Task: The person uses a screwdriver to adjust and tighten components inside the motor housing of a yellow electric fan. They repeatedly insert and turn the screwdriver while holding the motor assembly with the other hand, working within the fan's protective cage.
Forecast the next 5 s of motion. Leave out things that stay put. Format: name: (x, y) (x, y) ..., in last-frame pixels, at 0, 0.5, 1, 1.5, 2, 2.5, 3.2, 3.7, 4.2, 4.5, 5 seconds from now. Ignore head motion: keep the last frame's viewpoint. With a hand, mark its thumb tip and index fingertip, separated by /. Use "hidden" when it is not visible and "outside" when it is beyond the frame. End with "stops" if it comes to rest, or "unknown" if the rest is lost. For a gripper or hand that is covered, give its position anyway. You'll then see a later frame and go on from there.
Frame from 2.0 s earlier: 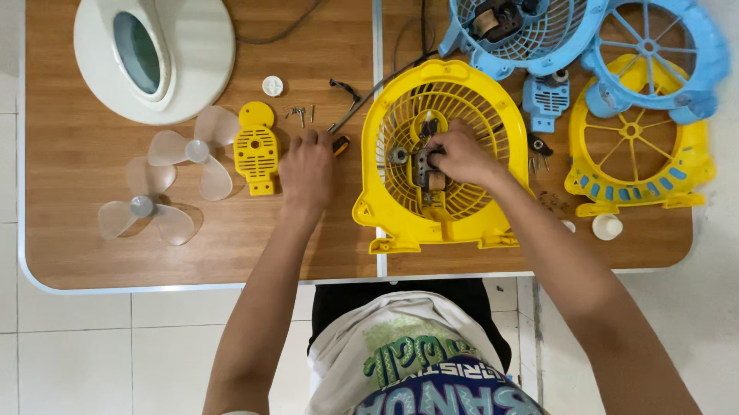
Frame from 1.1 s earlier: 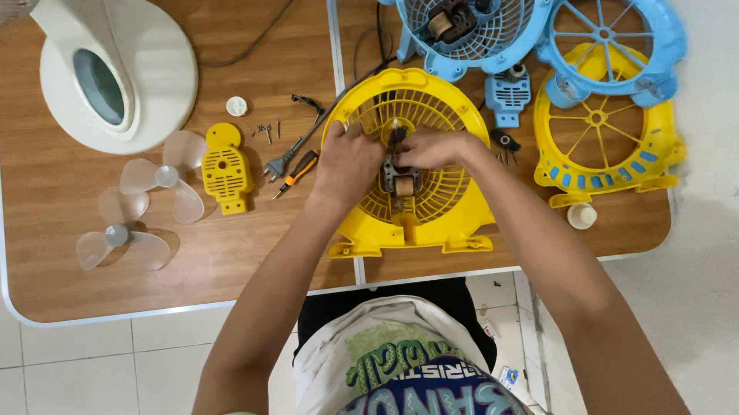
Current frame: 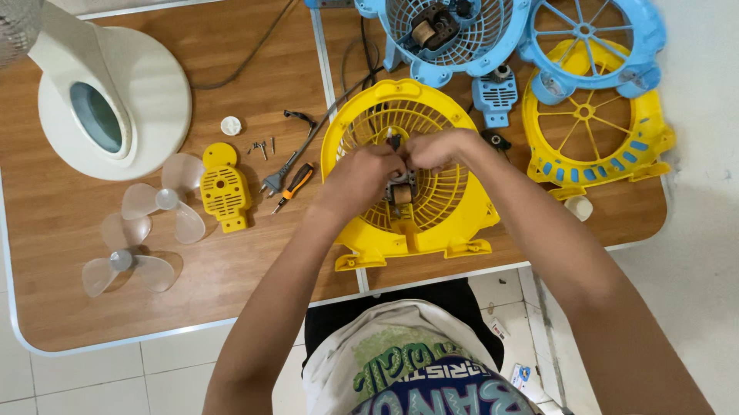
left hand: (386, 173)/(400, 172) (396, 174)/(400, 167) (396, 183)/(403, 177) (408, 185)/(409, 168) (396, 190)/(394, 168) (401, 194)/(389, 173) (400, 191)/(392, 168) (402, 190)/(390, 171) (395, 186)/(389, 173) (395, 182)/(389, 174) (394, 174)/(386, 172)
right hand: (411, 167)/(399, 169) (409, 174)/(398, 163) (425, 181)/(406, 169) (424, 175)/(421, 145) (409, 201)/(407, 171) (417, 195)/(401, 165) (417, 192)/(405, 170) (413, 188)/(401, 163) (409, 191)/(403, 172) (409, 188)/(402, 165) (408, 175)/(412, 178)

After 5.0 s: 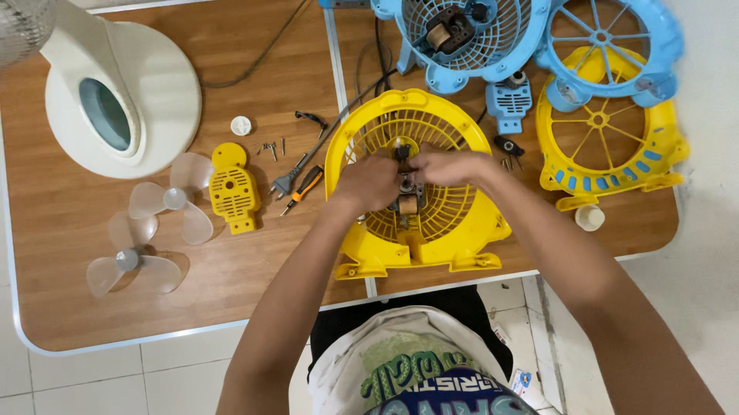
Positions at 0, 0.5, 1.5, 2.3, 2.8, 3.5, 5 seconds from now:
yellow fan cage housing with motor: (413, 183) (411, 185) (402, 173) (405, 174) (414, 173) (421, 165) (413, 173)
small metal motor rotor: (406, 182) (405, 183) (394, 172) (395, 173) (399, 173) (407, 165) (400, 171)
black motor bracket: (312, 118) (312, 118) (312, 118) (312, 118) (312, 118) (312, 118) (385, 145)
left hand: (397, 180)/(388, 178) (397, 184)/(392, 175) (379, 175)/(380, 164) (291, 188)/(280, 181) (298, 198)/(288, 184) (274, 179)/(271, 168) (378, 162)/(376, 134)
right hand: (410, 181)/(414, 183) (408, 186)/(397, 172) (398, 169)/(394, 161) (393, 169)/(392, 171) (398, 168)/(396, 165) (407, 161)/(402, 162) (397, 165)/(393, 161)

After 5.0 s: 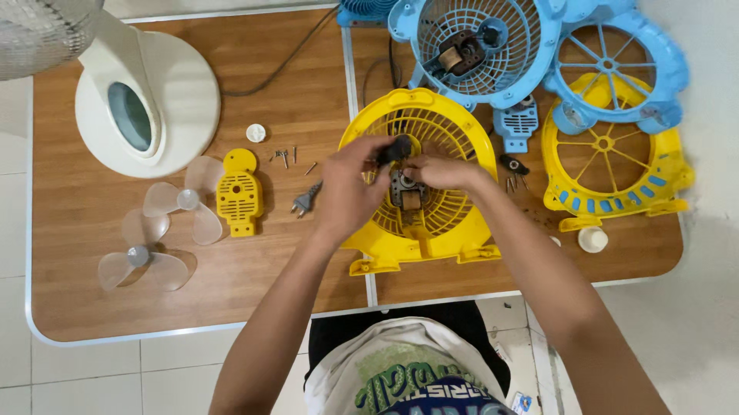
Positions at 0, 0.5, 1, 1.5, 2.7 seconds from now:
black motor bracket: (394, 150) (411, 184) stops
left hand: (386, 165)/(386, 138) (400, 196)/(416, 175) (402, 196)/(417, 178) (401, 196)/(413, 177) (392, 187)/(407, 174)
right hand: (404, 174)/(401, 170) (404, 175)/(402, 175) (411, 172)/(406, 175) (411, 173)/(408, 178) (407, 169)/(411, 184)

